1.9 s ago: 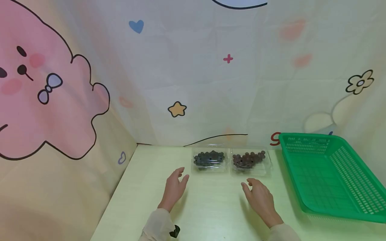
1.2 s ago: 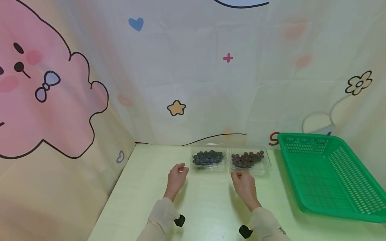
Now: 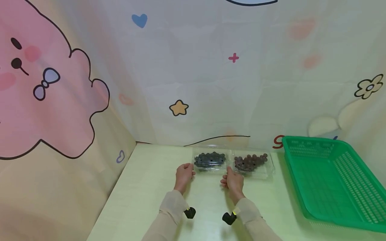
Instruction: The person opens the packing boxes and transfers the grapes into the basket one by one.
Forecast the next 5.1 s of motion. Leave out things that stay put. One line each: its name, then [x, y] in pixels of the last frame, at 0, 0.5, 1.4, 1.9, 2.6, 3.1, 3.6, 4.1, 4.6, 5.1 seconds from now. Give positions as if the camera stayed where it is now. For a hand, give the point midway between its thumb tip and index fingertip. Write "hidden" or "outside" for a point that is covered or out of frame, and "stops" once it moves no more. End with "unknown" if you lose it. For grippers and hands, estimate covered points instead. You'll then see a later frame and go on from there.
clear plastic clamshell box of black grapes: [210, 161] [210, 160] [210, 161] [210, 163] [210, 166] [209, 168] [209, 171] [210, 174] [211, 180] [212, 185]
left hand: [194, 161] [196, 161] [197, 164] [197, 166] [196, 170] [196, 173] [196, 175] [195, 178] [196, 183] [196, 188]
right hand: [226, 166] [227, 164] [227, 165] [226, 168] [226, 172] [226, 174] [227, 176] [227, 181] [228, 187] [229, 193]

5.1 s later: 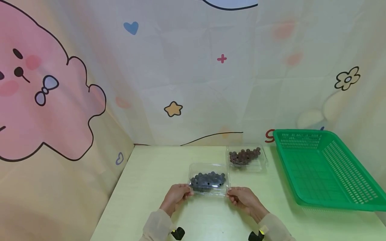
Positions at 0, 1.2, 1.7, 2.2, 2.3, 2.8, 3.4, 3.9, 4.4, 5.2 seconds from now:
clear plastic clamshell box of black grapes: [209, 180] [212, 192] [214, 196] stops
left hand: [194, 184] [196, 195] [197, 199] stops
right hand: [226, 187] [231, 202] [233, 205] stops

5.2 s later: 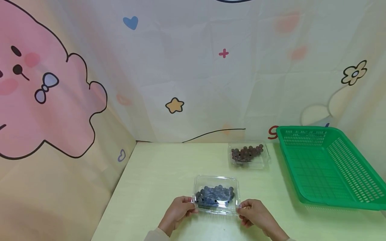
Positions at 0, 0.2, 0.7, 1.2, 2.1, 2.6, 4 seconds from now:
right hand: [237, 204] [238, 203] [240, 198] [239, 192] [227, 187] [219, 188] [199, 195]

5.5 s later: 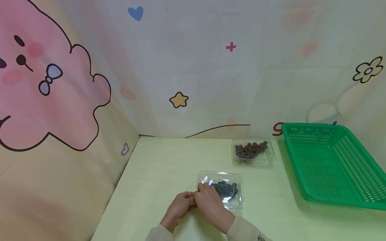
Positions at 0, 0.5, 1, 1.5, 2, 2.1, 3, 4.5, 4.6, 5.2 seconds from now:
right hand: [200, 195] [200, 194] [199, 194] [201, 194] [200, 195] [200, 195] [201, 195] [201, 187] [202, 187] [206, 187]

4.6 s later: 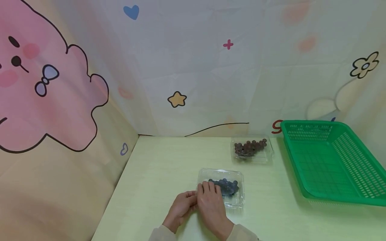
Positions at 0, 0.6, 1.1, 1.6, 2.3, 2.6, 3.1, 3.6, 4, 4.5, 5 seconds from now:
right hand: [202, 186] [206, 186] [215, 183] [220, 185] [227, 187] [227, 188] [228, 188] [229, 187] [231, 187] [230, 186] [233, 182]

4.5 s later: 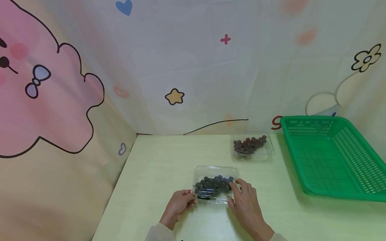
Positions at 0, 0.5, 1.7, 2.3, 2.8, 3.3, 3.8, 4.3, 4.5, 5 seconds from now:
clear plastic clamshell box of black grapes: [216, 185] [215, 185] [213, 185] [213, 183] [213, 181] stops
right hand: [230, 185] [232, 181] [230, 168] [228, 159] [230, 152] [230, 150] [229, 151] [229, 156] [229, 158] [229, 159]

